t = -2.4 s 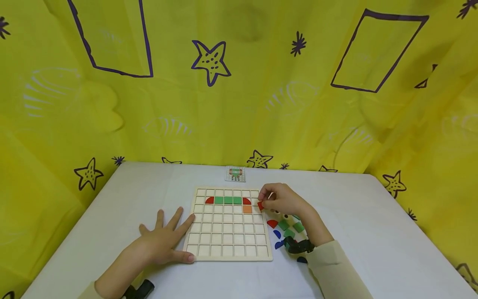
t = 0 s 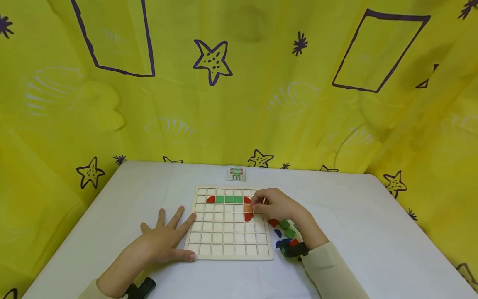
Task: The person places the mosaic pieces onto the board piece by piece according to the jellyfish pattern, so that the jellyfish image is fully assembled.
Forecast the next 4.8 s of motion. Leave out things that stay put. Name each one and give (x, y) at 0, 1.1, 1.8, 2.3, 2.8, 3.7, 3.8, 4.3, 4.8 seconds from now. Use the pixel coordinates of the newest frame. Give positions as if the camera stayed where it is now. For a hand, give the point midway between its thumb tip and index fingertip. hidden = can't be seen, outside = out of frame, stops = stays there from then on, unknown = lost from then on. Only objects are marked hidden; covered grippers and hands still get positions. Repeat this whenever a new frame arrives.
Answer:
green square piece: (285, 224) (284, 225) (275, 217) (255, 217) (239, 216) stops
right hand: (256, 210) (287, 225) (280, 218) (259, 215) (244, 214) (274, 204) (282, 202) (301, 214) (302, 216)

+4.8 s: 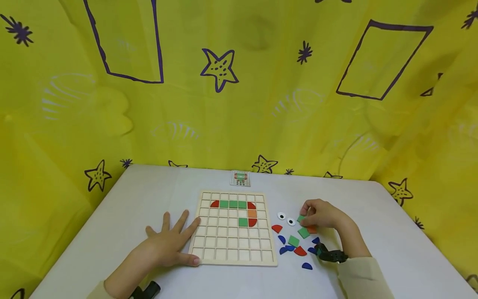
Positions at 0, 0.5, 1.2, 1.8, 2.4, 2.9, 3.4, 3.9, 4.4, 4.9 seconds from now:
green square piece: (302, 219) (300, 218) (290, 210) (265, 211) (236, 218) (232, 221) stops
right hand: (306, 221) (303, 220) (294, 208) (268, 210) (239, 216) (236, 219) (234, 221) (253, 216) (287, 223) (290, 232)

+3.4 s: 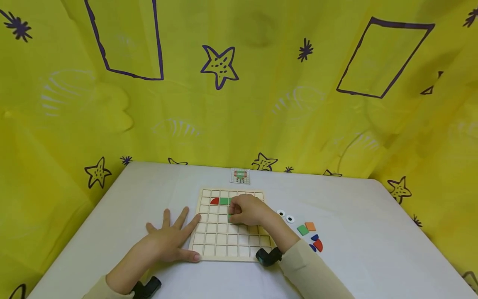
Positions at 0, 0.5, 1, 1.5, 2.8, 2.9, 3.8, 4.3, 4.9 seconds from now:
green square piece: (293, 238) (293, 238) (293, 238) (291, 236) (281, 219) (280, 217) (244, 210) (225, 218) (222, 219)
right hand: (234, 218) (253, 214) (287, 220) (290, 230) (283, 217) (281, 216) (247, 210) (229, 216) (226, 216)

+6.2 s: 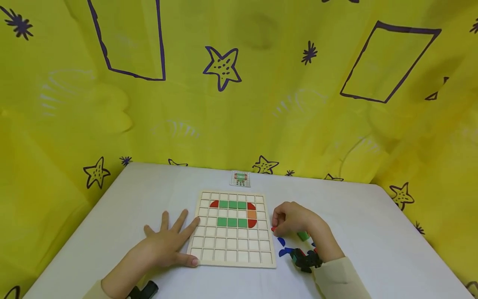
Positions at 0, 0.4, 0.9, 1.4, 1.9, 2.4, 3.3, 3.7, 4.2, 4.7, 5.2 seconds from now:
red quarter-circle piece: (274, 228) (271, 222) (258, 214) (227, 214) (211, 220) stops
orange square piece: (311, 232) (311, 232) (311, 232) (311, 232) (311, 232) (311, 232) (311, 232) (311, 232) (310, 230) (296, 219) (269, 207)
right hand: (278, 231) (273, 224) (259, 217) (229, 216) (214, 220) (214, 218) (289, 213) (306, 223) (309, 231) (297, 217) (271, 206)

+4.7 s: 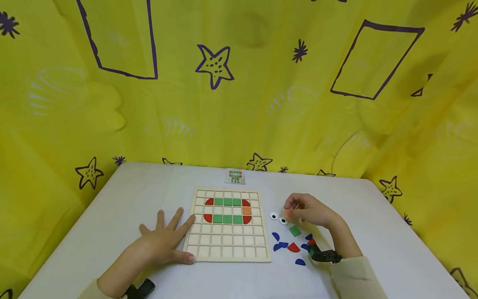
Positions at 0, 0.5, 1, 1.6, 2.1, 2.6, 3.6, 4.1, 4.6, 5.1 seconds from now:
orange square piece: (289, 214) (263, 203) (237, 204) (212, 208) (207, 210) stops
round eye piece: (274, 216) (274, 216) (274, 216) (274, 216) (274, 216) (274, 216) (271, 213) (258, 206) (241, 212) (237, 210)
right hand: (290, 213) (265, 202) (239, 203) (214, 207) (208, 210) (240, 197) (274, 213) (263, 204) (247, 210) (247, 213)

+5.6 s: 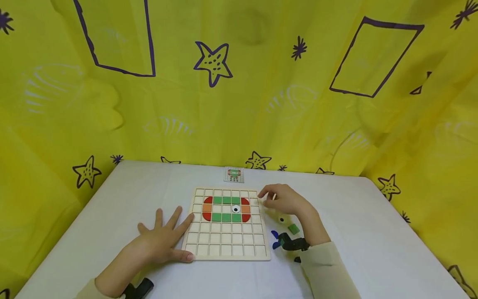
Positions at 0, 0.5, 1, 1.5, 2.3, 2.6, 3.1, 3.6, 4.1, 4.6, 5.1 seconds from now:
round eye piece: (282, 219) (280, 216) (261, 209) (232, 206) (216, 208) stops
blue semicircle piece: (275, 234) (275, 234) (275, 234) (275, 234) (275, 234) (275, 234) (275, 234) (274, 232) (271, 224) stops
right hand: (265, 204) (280, 217) (265, 209) (232, 202) (218, 206) (216, 205) (250, 200) (277, 229) (280, 222) (301, 223) (291, 226)

